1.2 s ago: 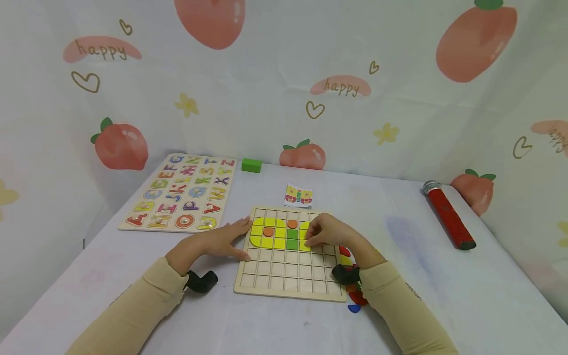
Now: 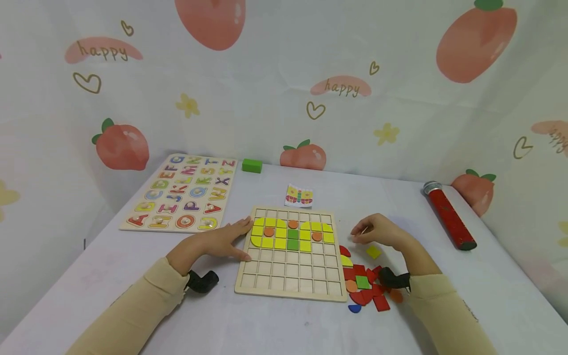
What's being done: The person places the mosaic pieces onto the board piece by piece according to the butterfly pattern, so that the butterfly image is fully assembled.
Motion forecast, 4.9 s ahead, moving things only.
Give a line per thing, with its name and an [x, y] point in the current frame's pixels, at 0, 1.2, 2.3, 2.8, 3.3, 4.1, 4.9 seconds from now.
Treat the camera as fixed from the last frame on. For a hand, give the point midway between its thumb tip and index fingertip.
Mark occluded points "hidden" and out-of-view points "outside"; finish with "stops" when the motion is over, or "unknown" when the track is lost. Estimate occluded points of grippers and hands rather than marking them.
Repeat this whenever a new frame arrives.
yellow square tile: [374, 252] [373, 249] [329, 241] [319, 246] stops
right hand: [349, 239] [371, 250] [330, 239] [319, 245] [318, 246] [338, 256] [342, 263]

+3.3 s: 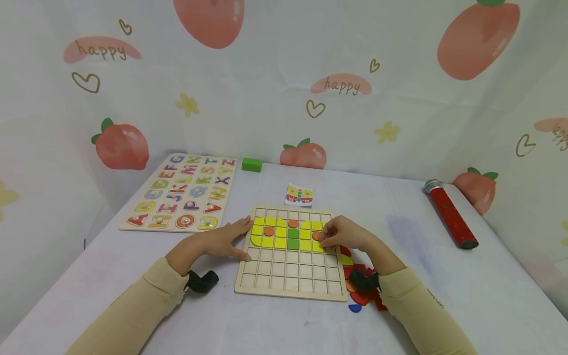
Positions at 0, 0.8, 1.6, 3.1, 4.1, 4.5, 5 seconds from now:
yellow quarter-circle tile: [346, 260] [346, 260] [345, 261] [348, 256] [330, 245] stops
right hand: [318, 246] [339, 256] [342, 263] [342, 256] [330, 246] stops

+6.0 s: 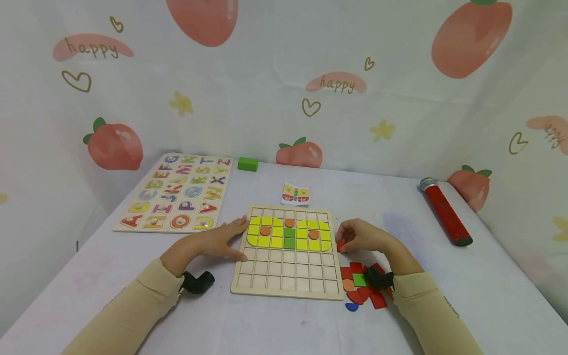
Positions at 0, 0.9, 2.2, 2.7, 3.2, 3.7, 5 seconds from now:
red quarter-circle tile: [341, 245] [330, 249] [253, 245] [250, 253] stops
right hand: [337, 247] [325, 245] [247, 246] [245, 252] [252, 248] [306, 247] [352, 270]

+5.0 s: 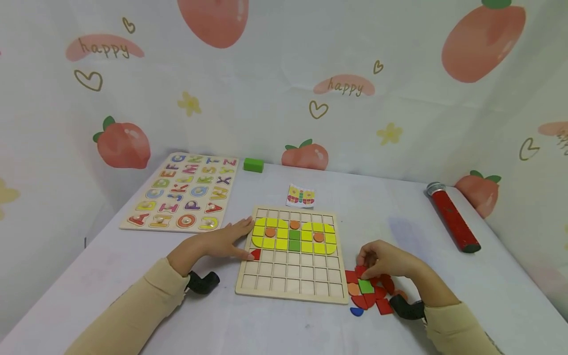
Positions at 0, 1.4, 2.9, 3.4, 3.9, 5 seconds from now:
red square tile: [361, 270] [289, 251] [267, 255] stops
red square tile: [351, 276] [351, 276] [351, 276] [351, 276] [351, 275] [319, 258]
right hand: [357, 274] [286, 248] [304, 252] [334, 267] [347, 278] [316, 257]

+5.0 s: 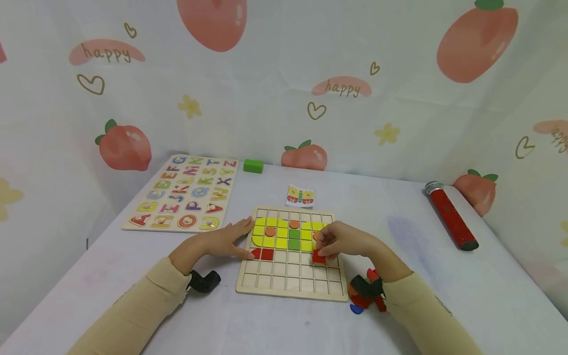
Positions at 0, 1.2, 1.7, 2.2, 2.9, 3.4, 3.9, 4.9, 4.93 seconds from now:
red square tile: [319, 256] [280, 254] stops
green square tile: [363, 283] [363, 283] [363, 283] [363, 283] [364, 284] [365, 284] [349, 269] [294, 255] [294, 255]
right hand: [315, 255] [277, 254] [279, 253] [320, 257] [357, 283] [361, 287] [346, 269] [294, 255] [293, 255]

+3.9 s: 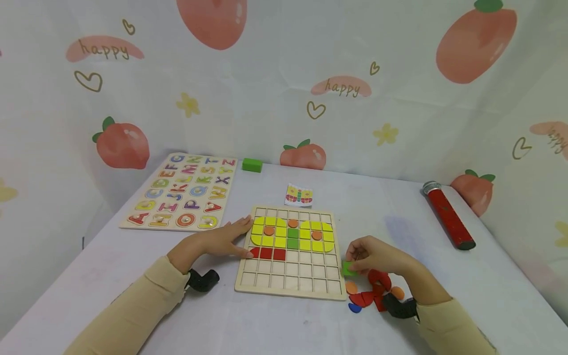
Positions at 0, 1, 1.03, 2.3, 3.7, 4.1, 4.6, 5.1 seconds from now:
green square tile: [348, 268] [293, 255] stops
red square tile: [379, 275] [379, 275] [379, 275] [379, 275] [382, 272] [379, 266] [350, 252] [323, 249]
right hand: [345, 268] [293, 254] [292, 254] [330, 262] [380, 275] [376, 269] [346, 250] [321, 247]

